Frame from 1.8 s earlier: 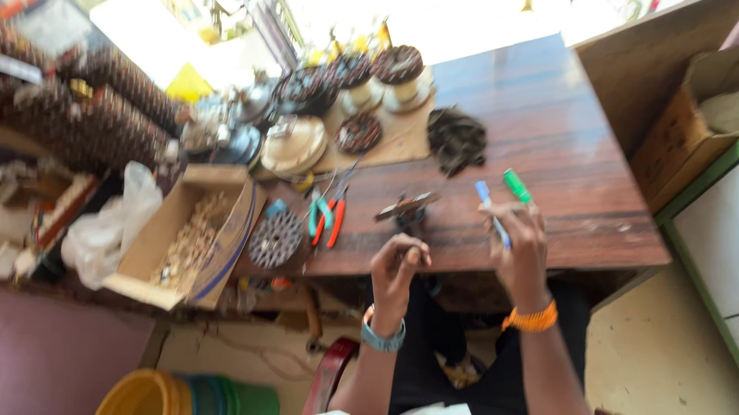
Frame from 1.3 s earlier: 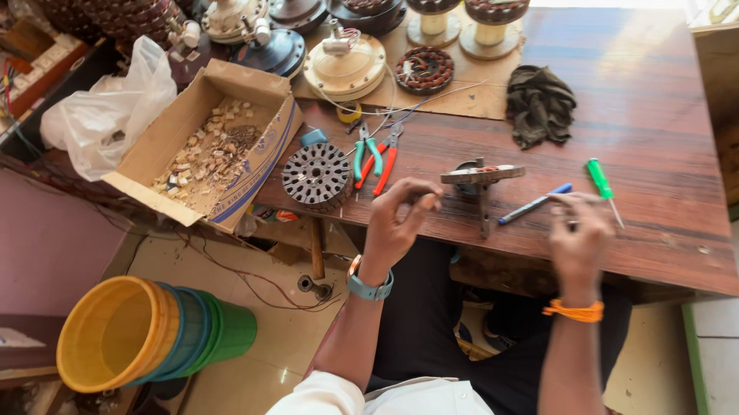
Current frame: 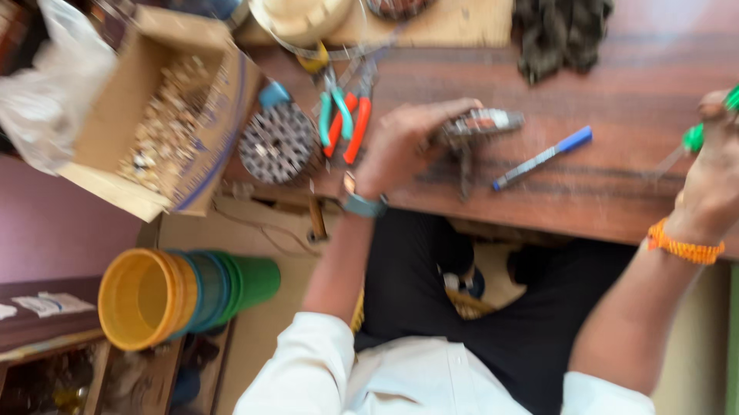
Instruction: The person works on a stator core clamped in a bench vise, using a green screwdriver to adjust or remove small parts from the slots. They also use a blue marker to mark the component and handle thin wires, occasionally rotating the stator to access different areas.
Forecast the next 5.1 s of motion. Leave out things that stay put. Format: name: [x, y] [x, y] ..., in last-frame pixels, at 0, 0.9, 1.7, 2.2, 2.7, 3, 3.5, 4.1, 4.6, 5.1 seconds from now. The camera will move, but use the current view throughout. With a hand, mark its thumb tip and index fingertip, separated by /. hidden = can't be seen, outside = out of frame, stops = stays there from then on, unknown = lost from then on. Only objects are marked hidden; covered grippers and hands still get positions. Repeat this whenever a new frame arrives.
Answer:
green-handled screwdriver: [696, 137] [579, 159] [567, 147] [518, 168] [533, 165] [557, 162] [670, 151] [642, 115] stops
thin stator core with shaft: [473, 126] [489, 123] [495, 122] [497, 122] [498, 121] [497, 122] [496, 124] [481, 121] stops
left hand: [440, 147]/[469, 101] [473, 145]/[490, 95] [493, 145]/[487, 92] [499, 139]/[490, 105] [510, 136]/[501, 107] [508, 135]/[497, 108] [490, 136]/[489, 86] [438, 166]/[432, 155] [488, 240]/[486, 230] [483, 194]/[495, 165]
right hand: [705, 107]/[708, 104] [561, 157]/[605, 128] [535, 147]/[596, 134] [479, 152]/[513, 140] [495, 152]/[524, 151] [524, 146]/[545, 143] [652, 138]/[686, 126] [510, 174]/[513, 174] [499, 206]/[497, 185] [527, 197]/[541, 182]

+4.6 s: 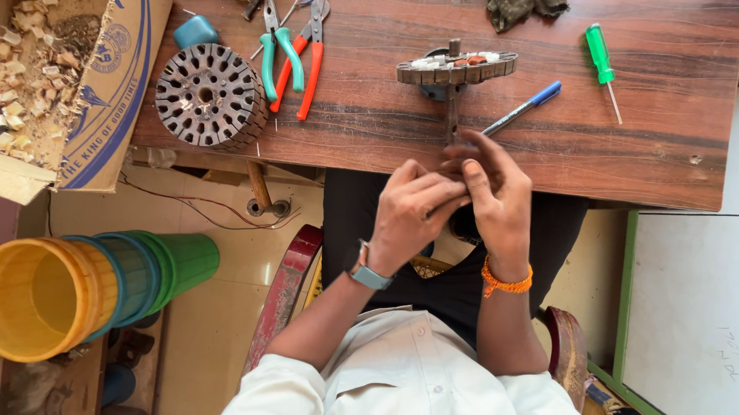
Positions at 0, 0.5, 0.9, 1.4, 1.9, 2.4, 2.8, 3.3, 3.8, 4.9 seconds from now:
left hand: [462, 196]/[460, 186] [456, 148]/[472, 115] [443, 144]/[438, 118] [362, 156]/[364, 145] [438, 204]/[440, 199] [403, 129]/[404, 119] [415, 146]/[416, 136] [471, 117]/[442, 96] [458, 141]/[462, 128] [408, 93]/[417, 86]
right hand: [474, 160]/[469, 138] [500, 150]/[512, 134] [535, 125]/[543, 104] [540, 113]/[536, 107] [533, 113]/[529, 103] [535, 117]/[530, 117] [520, 125]/[516, 128] [515, 131]/[512, 132] [481, 129]/[453, 107] [507, 25]/[492, 44]

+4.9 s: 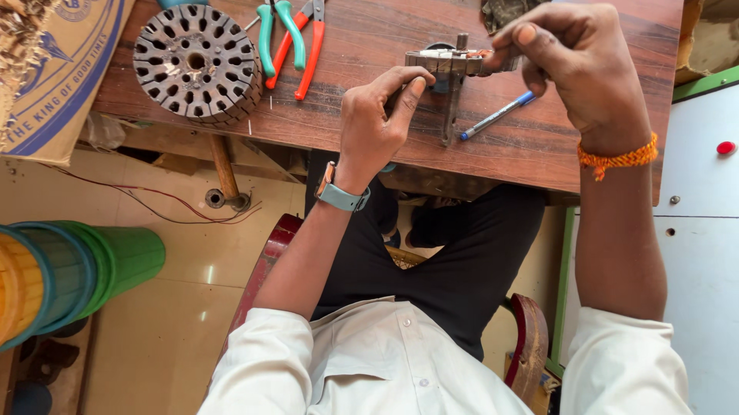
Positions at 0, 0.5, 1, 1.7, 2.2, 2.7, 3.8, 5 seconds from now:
thin copper wire: [460, 61] [438, 80] [431, 69] [438, 69] [463, 66] [471, 46] [456, 205] hidden
left hand: [420, 79]/[429, 73] [408, 115]/[417, 108] [414, 124]/[422, 112] [401, 154]/[412, 146] [428, 194]/[433, 194] [428, 205]/[434, 205] [434, 273]/[436, 272] [405, 192]/[389, 133]
right hand: [519, 24]/[502, 41] [471, 10]/[461, 27] [478, 5]/outside outside outside outside [489, 3]/[481, 3] [502, 112]/[506, 107]

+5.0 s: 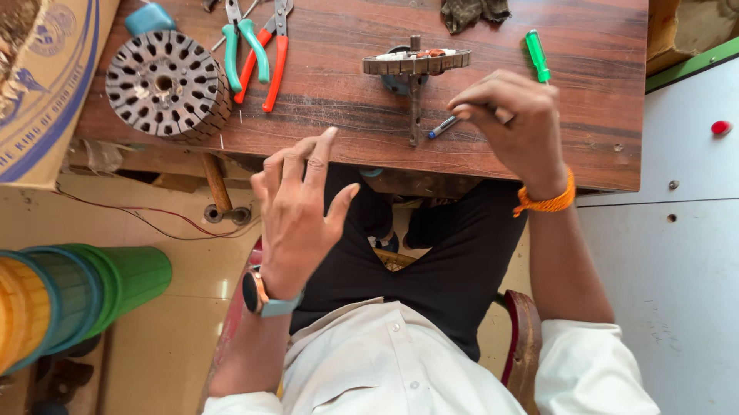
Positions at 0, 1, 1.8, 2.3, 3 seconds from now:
thin copper wire: hidden [435, 123] [443, 129] [448, 133] [429, 98]
left hand: [364, 193]/[340, 136] [418, 141]/[422, 133] [429, 150]/[424, 121] [427, 140]/[423, 123] [380, 99]/[398, 107]
right hand: [454, 107]/[458, 102] [444, 115]/[445, 107] [438, 137]/[436, 128] [456, 138]/[468, 129] [464, 92]/[461, 89]

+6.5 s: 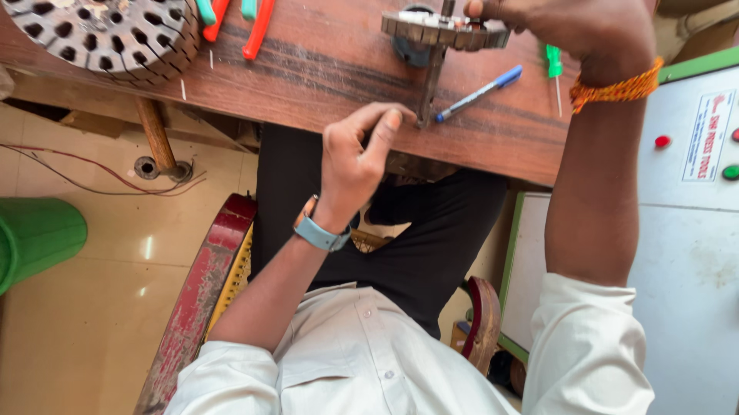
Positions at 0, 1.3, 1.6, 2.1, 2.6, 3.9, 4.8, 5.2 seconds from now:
left hand: [395, 114]/[408, 112] [416, 153]/[415, 146] [410, 164]/[412, 155] [402, 186]/[400, 184] [391, 187]/[393, 178] [443, 58]/[455, 15] [447, 56]/[457, 19] [445, 13]/outside

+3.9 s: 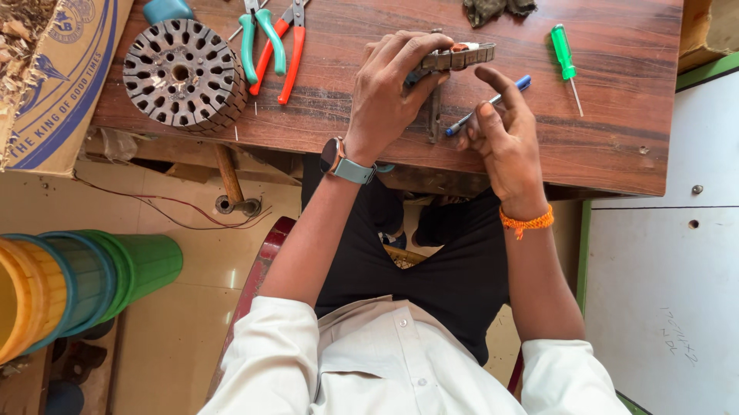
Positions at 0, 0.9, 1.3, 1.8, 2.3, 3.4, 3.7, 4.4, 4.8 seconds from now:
thin copper wire: hidden hidden hidden [450, 64] [438, 75] [443, 78] [441, 86] hidden hidden
left hand: [445, 77]/[445, 39] [449, 74]/[448, 42] [439, 39]/outside [439, 40]/[452, 10] [436, 39]/[449, 9] [445, 37]/[457, 14] [441, 41]/[453, 19] [447, 75]/[448, 33] [438, 78]/[445, 42]
right hand: [479, 107]/[478, 76] [499, 16]/[481, 20] outside [465, 78]/[463, 83] [440, 105]/[437, 102] [450, 114]/[448, 111] [447, 125]/[445, 120] [454, 130]/[454, 117] [469, 128]/[466, 122]

